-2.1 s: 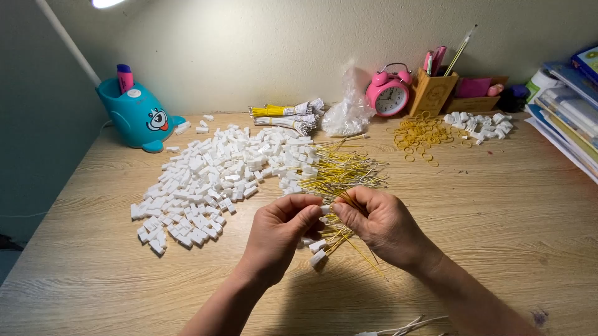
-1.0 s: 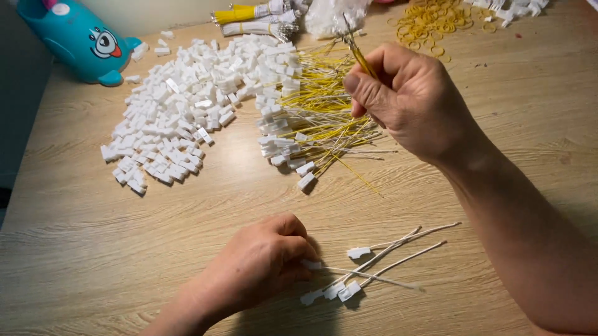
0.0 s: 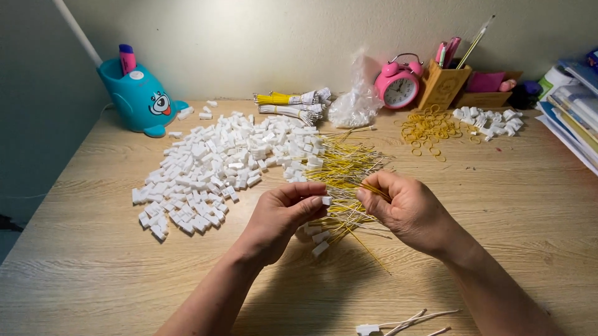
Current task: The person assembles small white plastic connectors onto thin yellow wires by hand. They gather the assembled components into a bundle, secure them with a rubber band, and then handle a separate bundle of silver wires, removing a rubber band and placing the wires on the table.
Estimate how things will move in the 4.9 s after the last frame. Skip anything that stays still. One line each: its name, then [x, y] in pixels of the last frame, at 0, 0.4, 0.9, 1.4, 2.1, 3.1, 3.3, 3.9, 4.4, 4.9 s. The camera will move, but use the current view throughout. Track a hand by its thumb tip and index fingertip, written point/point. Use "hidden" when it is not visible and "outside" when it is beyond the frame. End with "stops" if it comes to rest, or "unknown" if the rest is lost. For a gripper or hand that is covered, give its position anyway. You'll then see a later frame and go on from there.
small bunch of yellow wires: [374, 190] [369, 196] [364, 199] [368, 195] [366, 199] [365, 205] [364, 203] [359, 204] [394, 167] [353, 195]
white connector with wire: [325, 201] [327, 199] [329, 202] [329, 200] [328, 200] [334, 205] [337, 206] [335, 206] [312, 191] hidden
left hand: [322, 199]/[324, 188] [320, 200]/[324, 189] [324, 201]/[325, 191] [323, 201]/[323, 189] [323, 198]/[324, 186] [325, 201]/[325, 190] [330, 205]/[329, 192] [327, 204]/[324, 195] [310, 193]/[312, 182] [333, 194]/[335, 189]
right hand: [362, 195]/[358, 200] [360, 204]/[357, 206] [355, 204]/[353, 202] [356, 206]/[357, 208] [359, 207]/[358, 205] [357, 212]/[356, 210] [355, 213]/[353, 210] [348, 211]/[346, 207] [377, 163]/[367, 178] [351, 199]/[349, 212]

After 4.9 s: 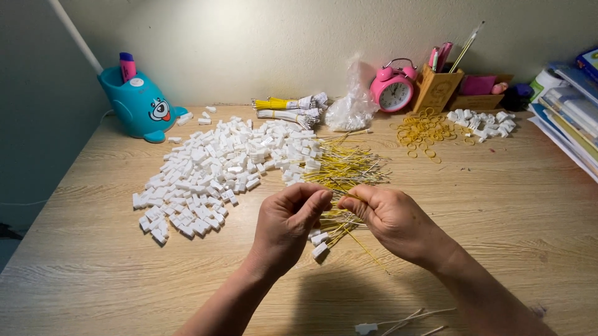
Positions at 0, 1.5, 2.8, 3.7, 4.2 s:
small bunch of yellow wires: [349, 196] [369, 188] [363, 194] [356, 199] [350, 205]
white connector with wire: [366, 329] [372, 326] [317, 211] [321, 213] [321, 215]
left hand: [329, 195]/[331, 190] [362, 327]/[361, 298] [312, 212]/[319, 205] stops
right hand: [347, 200]/[346, 212] [348, 201]/[359, 211] [343, 205]/[345, 204] [340, 207]/[344, 210] [335, 212]/[341, 219]

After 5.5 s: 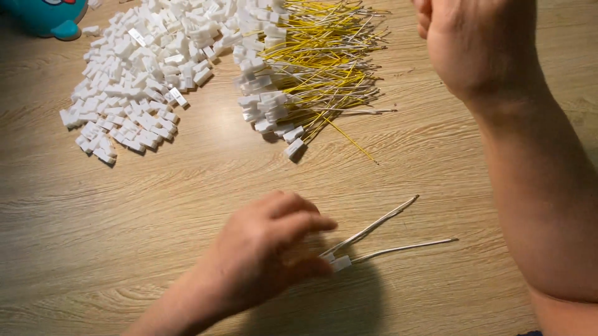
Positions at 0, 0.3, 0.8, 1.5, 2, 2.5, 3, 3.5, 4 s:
small bunch of yellow wires: hidden hidden [315, 59] [317, 67] [347, 48] [346, 56] [341, 62] [333, 67] [326, 68]
white connector with wire: [340, 264] [349, 270] [293, 97] [286, 95] [281, 82] [284, 85] [293, 86] [292, 86] [288, 85]
left hand: [333, 262]/[332, 225] [357, 280]/[351, 264] [305, 100]/[307, 85] [295, 87]/[299, 84] [275, 79]/[286, 67] [283, 87]/[283, 52] [285, 86]/[287, 54] [287, 86]/[285, 59] [285, 85]/[282, 61]
right hand: outside/[414, 21] outside [314, 68]/[317, 80] [307, 81]/[308, 91] [323, 72]/[323, 81] [320, 77]/[324, 86] [323, 79]/[328, 83] [317, 87]/[320, 89] [305, 79]/[307, 82]

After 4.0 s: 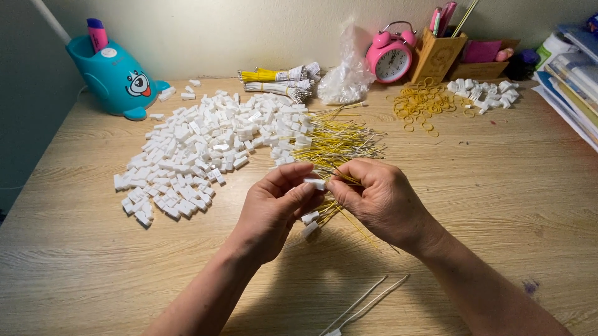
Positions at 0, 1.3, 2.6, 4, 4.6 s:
small bunch of yellow wires: [346, 177] [372, 149] [355, 173] [353, 172] [347, 180]
white connector with wire: [334, 333] [345, 333] [311, 177] [316, 180] [321, 186]
left hand: [313, 183]/[311, 165] [353, 335]/[347, 327] [307, 176]/[311, 168] [308, 177]/[313, 168] [313, 180]/[315, 170]
right hand: [330, 183]/[331, 185] [357, 159]/[355, 168] [346, 176]/[348, 181] [339, 182]/[341, 183] [336, 184]/[339, 185]

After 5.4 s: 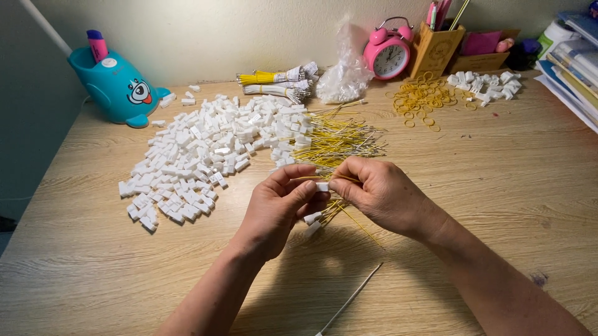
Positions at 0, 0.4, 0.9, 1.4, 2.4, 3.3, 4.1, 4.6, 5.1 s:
small bunch of yellow wires: [342, 178] [391, 120] [340, 173] [348, 165] [340, 172] [335, 178] hidden hidden hidden
white connector with wire: [319, 334] [319, 334] outside [310, 195] [317, 178] [321, 182] hidden hidden hidden
bundle of yellow and white wires with connectors: [327, 151] [327, 151] [327, 151] [327, 151] [327, 151] [327, 151] [327, 151] [316, 163] [310, 163]
left hand: [313, 183]/[313, 170] [308, 180]/[307, 164] outside/[317, 335] [311, 196]/[316, 186] [311, 178]/[314, 165] [313, 182]/[312, 167] [297, 176]/[300, 168] [241, 152]/[239, 131] [256, 151]/[256, 136]
right hand: [334, 181]/[335, 186] [377, 134]/[369, 133] [340, 186]/[336, 180] [346, 171]/[345, 174] [344, 174]/[347, 179] [332, 178]/[335, 182] [357, 146]/[353, 135] [296, 106]/[311, 100] [302, 127]/[308, 119]

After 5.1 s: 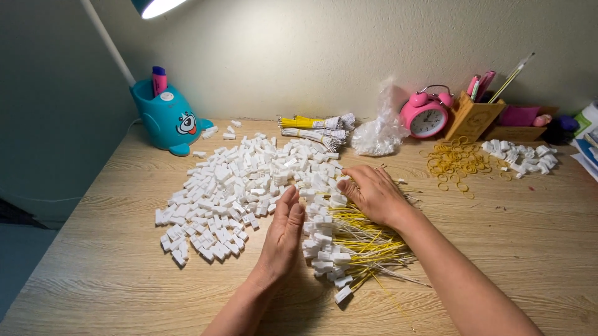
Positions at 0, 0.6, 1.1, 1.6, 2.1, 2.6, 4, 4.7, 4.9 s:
bundle of yellow and white wires with connectors: [350, 229] [360, 284] [364, 290] [381, 297] [375, 294] [380, 297] [384, 304] [370, 320] [376, 331]
left hand: [296, 206]/[294, 185] [260, 201]/[282, 191] [291, 216]/[301, 188] [293, 221]/[298, 190] [304, 206]/[315, 181] [286, 190]/[304, 173] [409, 212]/[370, 221] [380, 284]/[329, 279] [377, 302]/[332, 301]
right hand: [341, 185]/[342, 172] [359, 241]/[351, 210] outside outside/[404, 275] [373, 222]/[371, 219] [351, 227]/[351, 219] unknown

